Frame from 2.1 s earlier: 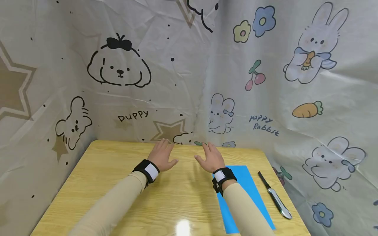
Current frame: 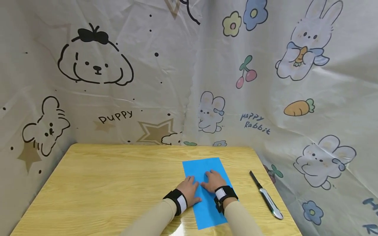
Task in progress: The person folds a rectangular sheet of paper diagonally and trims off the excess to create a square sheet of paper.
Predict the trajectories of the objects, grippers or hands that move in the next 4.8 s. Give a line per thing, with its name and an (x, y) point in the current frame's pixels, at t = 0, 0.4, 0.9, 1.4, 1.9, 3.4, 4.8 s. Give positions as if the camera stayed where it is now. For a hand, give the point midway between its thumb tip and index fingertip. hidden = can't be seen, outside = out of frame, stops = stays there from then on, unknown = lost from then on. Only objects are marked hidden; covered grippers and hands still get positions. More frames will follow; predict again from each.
blue paper sheet: (209, 187) (191, 181) (172, 182) (163, 182) (153, 179) stops
left hand: (196, 188) (178, 184) (163, 187) (157, 192) (151, 189) (152, 191) (146, 185)
right hand: (200, 175) (183, 176) (164, 181) (157, 184) (156, 190) (156, 192) (164, 193)

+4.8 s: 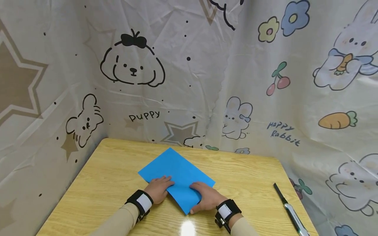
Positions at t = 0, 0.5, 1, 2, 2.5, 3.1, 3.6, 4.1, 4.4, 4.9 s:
blue paper sheet: (177, 176) (175, 172) (173, 170) (173, 168) (173, 168) (172, 168) (170, 171) stops
left hand: (168, 184) (170, 184) (172, 176) (174, 181) (176, 182) (175, 183) (174, 186) (174, 183) stops
right hand: (186, 194) (192, 185) (193, 173) (179, 178) unknown

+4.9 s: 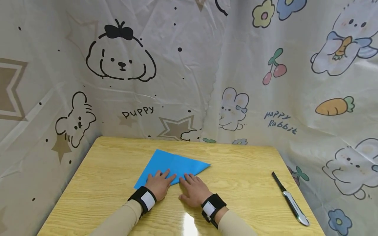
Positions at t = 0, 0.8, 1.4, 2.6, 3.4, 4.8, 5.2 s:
right hand: (176, 184) (185, 172) (190, 165) (183, 171) (181, 167) stops

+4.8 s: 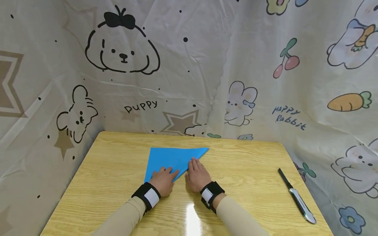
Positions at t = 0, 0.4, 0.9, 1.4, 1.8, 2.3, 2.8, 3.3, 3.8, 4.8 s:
left hand: (173, 174) (173, 175) (174, 176) (182, 177) (178, 178) stops
right hand: (185, 165) (184, 166) (183, 166) (182, 170) (179, 175) stops

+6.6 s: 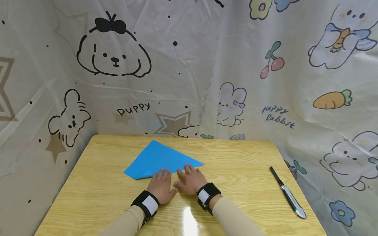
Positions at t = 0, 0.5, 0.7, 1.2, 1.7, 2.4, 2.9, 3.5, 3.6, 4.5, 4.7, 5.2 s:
left hand: (170, 178) (168, 178) (167, 178) (163, 178) (160, 178) (155, 178) (151, 180) (147, 181) (148, 180) (170, 176) stops

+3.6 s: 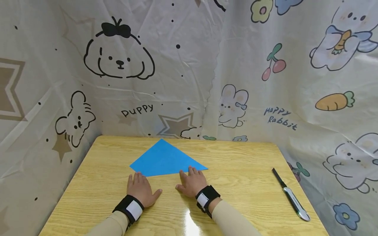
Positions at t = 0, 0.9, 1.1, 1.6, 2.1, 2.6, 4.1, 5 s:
blue paper sheet: (165, 160) (166, 159) (166, 159) (166, 159) (166, 159) (166, 159) (184, 179) (182, 169)
left hand: (151, 181) (172, 176) (172, 176) (172, 176) (166, 174) (149, 169) (157, 165) (151, 162)
right hand: (175, 176) (172, 175) (172, 175) (180, 174) (189, 173) (194, 172) (189, 164) (189, 157)

